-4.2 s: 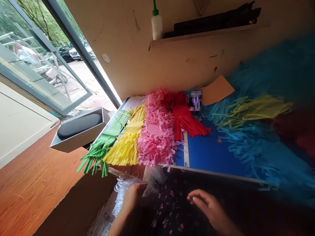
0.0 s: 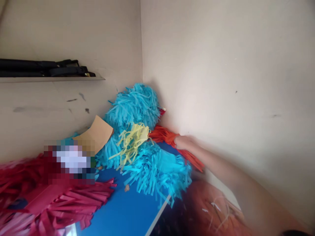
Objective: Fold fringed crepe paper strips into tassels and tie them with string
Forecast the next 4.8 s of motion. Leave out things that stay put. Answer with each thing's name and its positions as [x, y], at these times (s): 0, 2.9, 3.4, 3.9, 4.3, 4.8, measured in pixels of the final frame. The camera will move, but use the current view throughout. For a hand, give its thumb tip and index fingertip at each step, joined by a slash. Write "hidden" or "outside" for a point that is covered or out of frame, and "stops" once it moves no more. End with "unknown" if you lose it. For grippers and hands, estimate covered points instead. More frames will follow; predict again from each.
right hand: [172, 145]/[175, 144] outside outside outside [168, 194]/[164, 191] outside

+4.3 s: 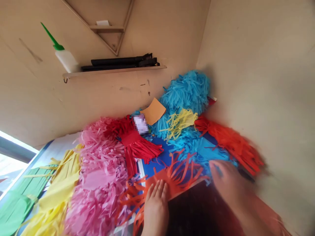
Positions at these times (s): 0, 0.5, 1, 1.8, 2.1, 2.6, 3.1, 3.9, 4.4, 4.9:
orange fringed crepe paper strip: [161, 184] [157, 178] [162, 179] [165, 181] [165, 181] [166, 179] [167, 177] [163, 177] stops
left hand: [158, 195]/[167, 183] [132, 187]/[140, 176] [164, 197]/[168, 186] [156, 178]/[154, 185] [156, 177]/[154, 186] [156, 177]/[159, 175] [164, 187]/[165, 183] [154, 183]/[158, 183] [153, 185]/[157, 184] [154, 179]/[153, 187]
right hand: [210, 165]/[205, 162] [178, 177]/[171, 176] [174, 193]/[169, 191] [172, 175]/[175, 176] [172, 173]/[176, 175] [173, 167]/[176, 166] [174, 173]/[176, 178] [175, 173]/[174, 174] [174, 174]/[175, 175] [173, 171]/[178, 172]

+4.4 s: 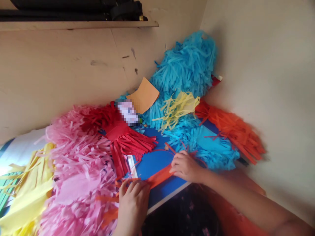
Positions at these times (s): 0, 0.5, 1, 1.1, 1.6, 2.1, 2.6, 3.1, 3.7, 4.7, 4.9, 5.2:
left hand: [147, 188]/[152, 186] [148, 180]/[147, 188] [148, 181]/[151, 175] [150, 185]/[157, 181] [153, 181]/[153, 182] [144, 189]/[149, 188] [145, 183]/[144, 188] [146, 187]/[155, 183] [153, 179]/[154, 183] [146, 184]/[151, 180] [150, 185]/[155, 181] [153, 180]/[157, 179]
right hand: [171, 173]/[171, 173] [169, 167]/[175, 168] [167, 167]/[167, 165] [169, 168]/[169, 171] [163, 174]/[166, 175] [170, 168]/[171, 170] [169, 168]/[174, 169] [167, 172]/[168, 174] [161, 174]/[163, 174] [167, 168]/[168, 168] [165, 172]/[165, 174] [159, 175]/[163, 176]

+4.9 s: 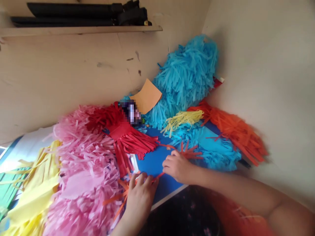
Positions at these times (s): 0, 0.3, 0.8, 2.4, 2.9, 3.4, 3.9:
orange fringed crepe paper strip: [159, 176] [158, 172] outside hidden hidden hidden [156, 235]
left hand: [151, 184]/[156, 180] [154, 178]/[158, 177] outside/[168, 235] unknown
right hand: [166, 170]/[166, 173] [161, 174]/[164, 175] outside [129, 105]/[128, 102] [157, 130]/[156, 131] [165, 134]/[163, 135] [165, 179]/[161, 181]

